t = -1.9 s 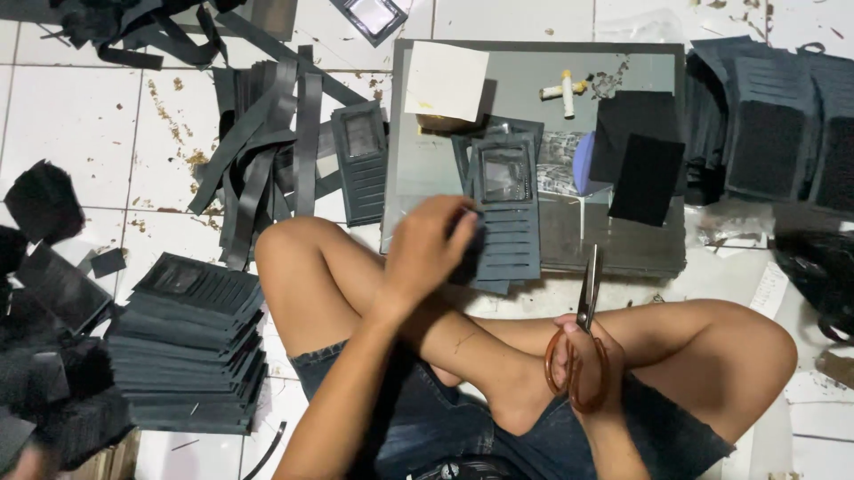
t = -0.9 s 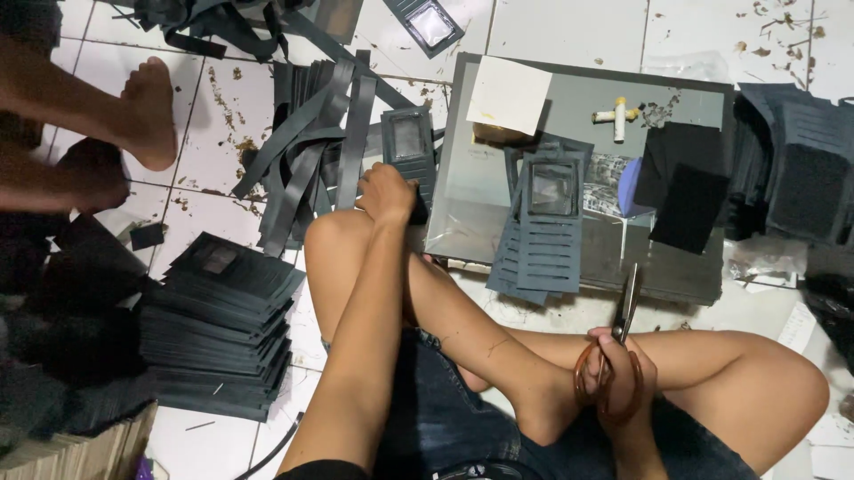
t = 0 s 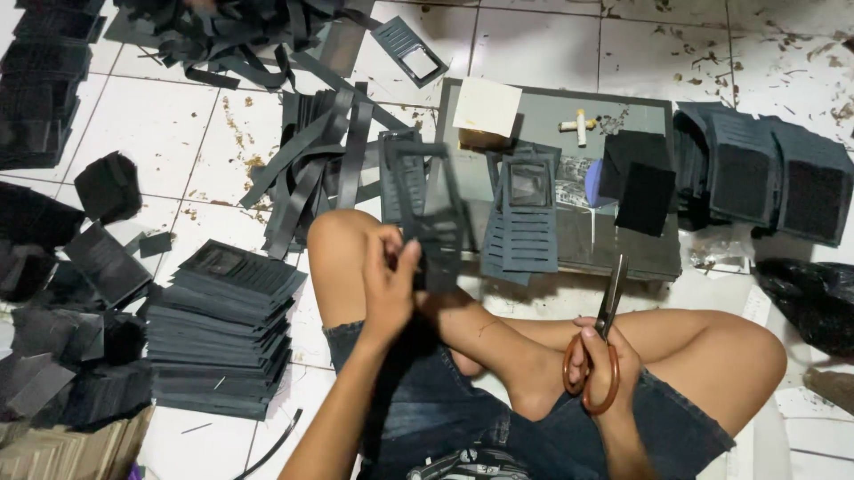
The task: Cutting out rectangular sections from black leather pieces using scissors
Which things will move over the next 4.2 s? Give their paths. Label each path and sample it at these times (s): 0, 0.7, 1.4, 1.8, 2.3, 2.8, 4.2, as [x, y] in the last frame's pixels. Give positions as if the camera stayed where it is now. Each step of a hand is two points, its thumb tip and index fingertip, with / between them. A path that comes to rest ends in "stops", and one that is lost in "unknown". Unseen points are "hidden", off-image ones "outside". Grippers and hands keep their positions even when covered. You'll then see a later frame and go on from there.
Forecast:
scissors with reddish-brown handles: [600, 336] [540, 385] [561, 374] [567, 355] [573, 374] [529, 399] [543, 390]
black slotted leather panel with window: [430, 217] [477, 406] [475, 395] [496, 379] [476, 392] [471, 363] [462, 384]
left hand: [413, 249]/[404, 247] [464, 345]/[486, 348] [472, 349]/[489, 348] [489, 371]/[496, 359] [473, 347]/[485, 345] [466, 343]/[486, 333] [462, 343]/[471, 353]
right hand: [590, 330]/[576, 319] [518, 390]/[510, 391] [528, 374]/[542, 342] [539, 352]/[547, 337] [546, 365]/[551, 362] [510, 405]/[522, 389] [528, 397]/[536, 379]

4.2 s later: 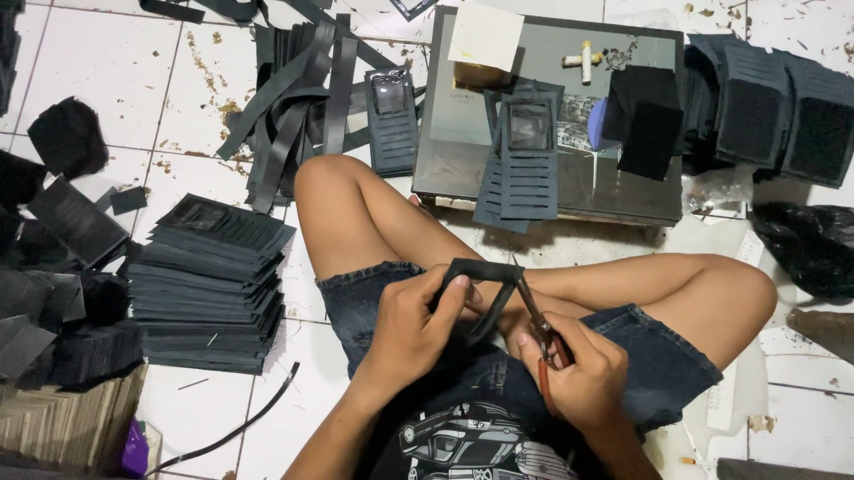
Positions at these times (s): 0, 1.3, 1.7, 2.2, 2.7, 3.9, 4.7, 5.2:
scissors with reddish-brown handles: [543, 333] [534, 339] [536, 339] [562, 337] [575, 346] [559, 346] [548, 354] [548, 353]
black slotted leather panel with window: [474, 313] [493, 303] [493, 306] [473, 319] [474, 337] [475, 326] [495, 316] [494, 323]
left hand: [463, 284]/[472, 295] [485, 298]/[496, 299] [484, 299]/[500, 284] [457, 282]/[471, 299] [470, 299]/[474, 313] [465, 283]/[478, 304] [484, 297]/[499, 299] [485, 300]/[498, 308]
right hand: [527, 340]/[536, 322] [513, 343]/[522, 327] [516, 343]/[521, 336] [539, 351]/[548, 325] [557, 359]/[568, 334] [546, 351]/[559, 337] [525, 366]/[528, 344] [526, 361]/[528, 342]

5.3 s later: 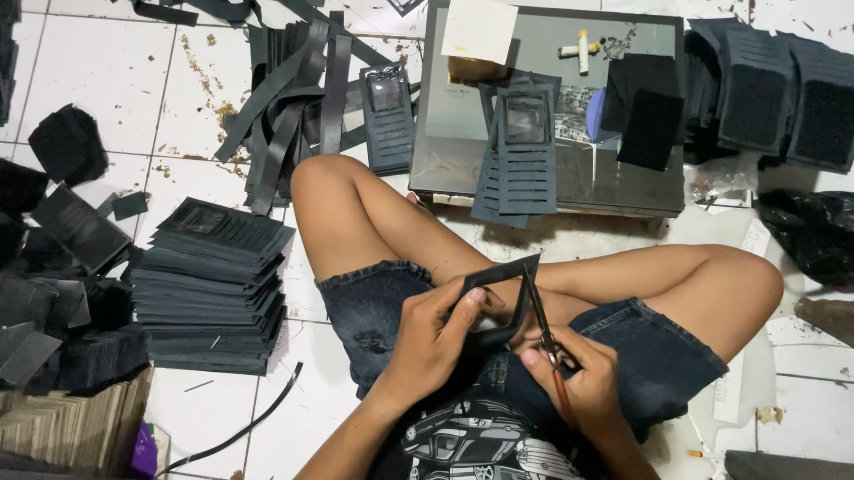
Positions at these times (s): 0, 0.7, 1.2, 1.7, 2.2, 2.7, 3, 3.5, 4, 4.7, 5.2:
scissors with reddish-brown handles: [550, 348] [555, 354] [590, 333] [563, 324] [547, 327] [547, 336] [545, 334] [569, 342] [576, 349] [569, 355] [572, 345]
black slotted leather panel with window: [491, 320] [483, 318] [474, 320] [508, 313] [486, 319] [469, 318] [476, 329] [465, 340] [405, 380] [410, 375] [415, 372]
left hand: [480, 294]/[493, 304] [474, 294]/[487, 287] [459, 277]/[475, 287] [503, 284]/[477, 232] [464, 264]/[501, 255] [459, 285]/[486, 268] [463, 277]/[503, 278] [455, 266]/[469, 283] [461, 310]/[460, 333] [472, 308]/[478, 337] [476, 305]/[476, 325]
right hand: [527, 357]/[529, 339] [534, 366]/[535, 361] [571, 332]/[558, 322] [533, 318]/[531, 311] [518, 331]/[518, 306] [537, 336]/[544, 324] [538, 334]/[545, 328] [557, 342]/[562, 329] [582, 359]/[575, 339] [583, 359]/[573, 342] [583, 351]/[576, 332]

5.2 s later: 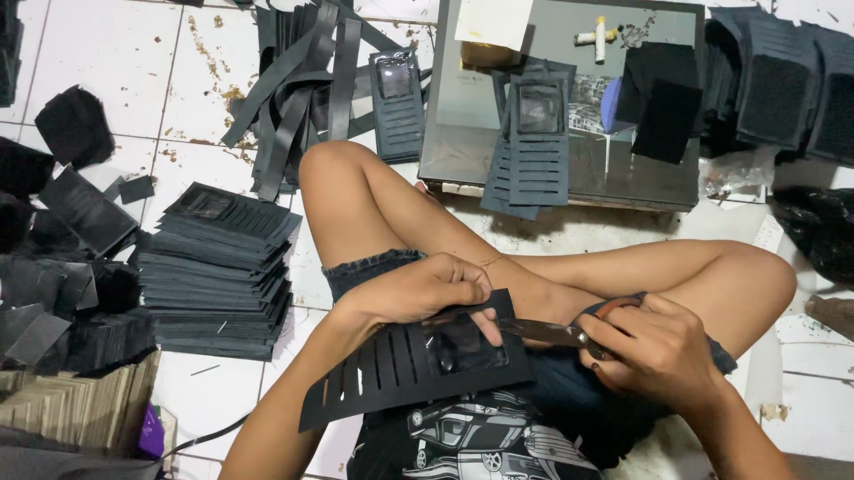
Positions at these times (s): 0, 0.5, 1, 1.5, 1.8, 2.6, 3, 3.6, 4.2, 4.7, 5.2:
scissors with reddish-brown handles: [579, 336] [577, 335] [579, 334] [579, 333] [578, 328] [578, 337] [568, 329] [569, 327] [563, 323] [589, 311] [560, 293]
black slotted leather panel with window: [420, 360] [422, 361] [425, 363] [428, 363] [431, 359] [440, 338] [444, 349] [439, 356] [445, 357] [456, 334] [510, 306]
left hand: [482, 294]/[482, 314] [484, 302]/[492, 322] [483, 297]/[508, 293] [485, 290]/[516, 283] [484, 282]/[512, 273] [475, 266]/[481, 256] [475, 263]/[491, 260] [477, 269]/[491, 269] [474, 260]/[488, 260] [462, 249]/[480, 250] [486, 244]/[482, 224]
right hand: [590, 343]/[584, 323] [590, 340]/[586, 325] [589, 343]/[584, 323] [587, 338]/[585, 321] [582, 334]/[589, 316] [575, 343]/[579, 332] [569, 333]/[576, 320] [574, 331]/[582, 314] [565, 327]/[570, 308] [566, 319]/[560, 302] [534, 298]/[526, 297]

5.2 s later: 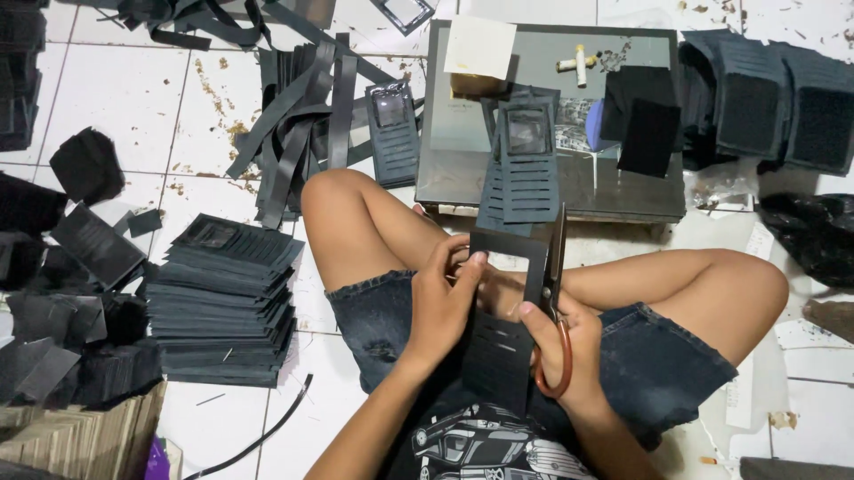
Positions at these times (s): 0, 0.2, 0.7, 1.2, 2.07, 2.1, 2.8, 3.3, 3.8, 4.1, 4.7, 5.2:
scissors with reddish-brown handles: [552, 307] [551, 290] [612, 284] [607, 283] [606, 278] [607, 276] [606, 275] [572, 281] [562, 301] [549, 316] [554, 359] [556, 365]
black slotted leather panel with window: [503, 320] [519, 291] [505, 265] [515, 164] stops
black slotted leather panel with window: [394, 133] [394, 133] [394, 133] [394, 133] [394, 133] [394, 133] [394, 136] [459, 197] [502, 304] [492, 330] [473, 337] [471, 346]
left hand: [479, 262]/[474, 242] [505, 291]/[508, 254] [479, 250]/[485, 245] [501, 140]/[470, 125] [402, 148]/[387, 143] [393, 144]/[374, 140] [392, 153]/[381, 152] [424, 238]/[439, 226] [472, 301]/[482, 289] [483, 291]/[497, 298] [458, 288]/[486, 291] [461, 295]/[485, 302]
right hand: [527, 312]/[520, 312] [526, 291]/[529, 286] [596, 276]/[585, 272] [593, 278]/[586, 275] [597, 277]/[588, 287] [597, 278]/[587, 281] [596, 267]/[583, 271] [573, 279]/[547, 266] [533, 307]/[526, 300] [520, 325]/[513, 313] [531, 371]/[543, 353] [540, 382]/[534, 376]

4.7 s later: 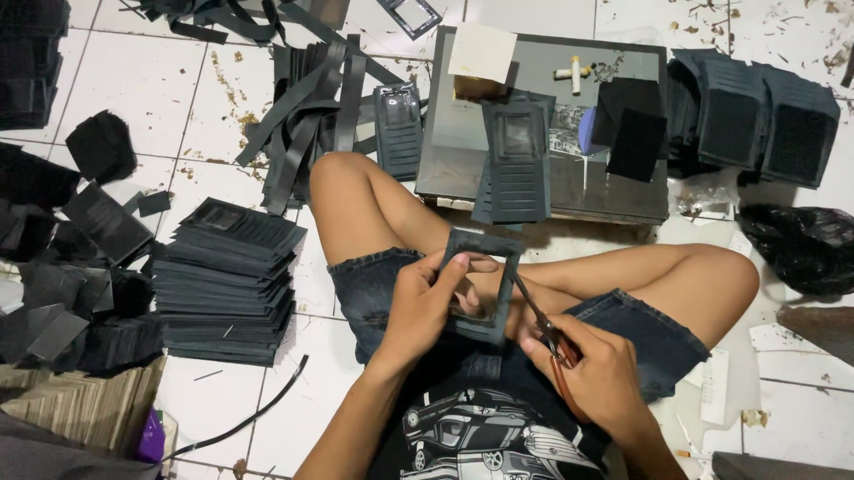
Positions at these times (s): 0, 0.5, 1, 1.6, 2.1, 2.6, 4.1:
scissors with reddish-brown handles: [550, 336] [552, 344] [561, 359] [549, 359] [551, 354] [555, 361] [576, 332]
black slotted leather panel with window: [478, 296] [476, 307] [459, 324] [464, 335] [466, 334] [465, 310] [470, 316]
left hand: [464, 260]/[488, 266] [466, 268]/[487, 277] [464, 287]/[474, 299] [470, 300]/[469, 324] [471, 298]/[468, 322] [458, 273]/[470, 262] [466, 277]/[485, 272]
right hand: [528, 347]/[539, 330] [537, 359]/[530, 355] [549, 376]/[544, 370] [531, 377]/[529, 368] [532, 367]/[533, 367] [550, 376]/[536, 378] [568, 335]/[546, 329]

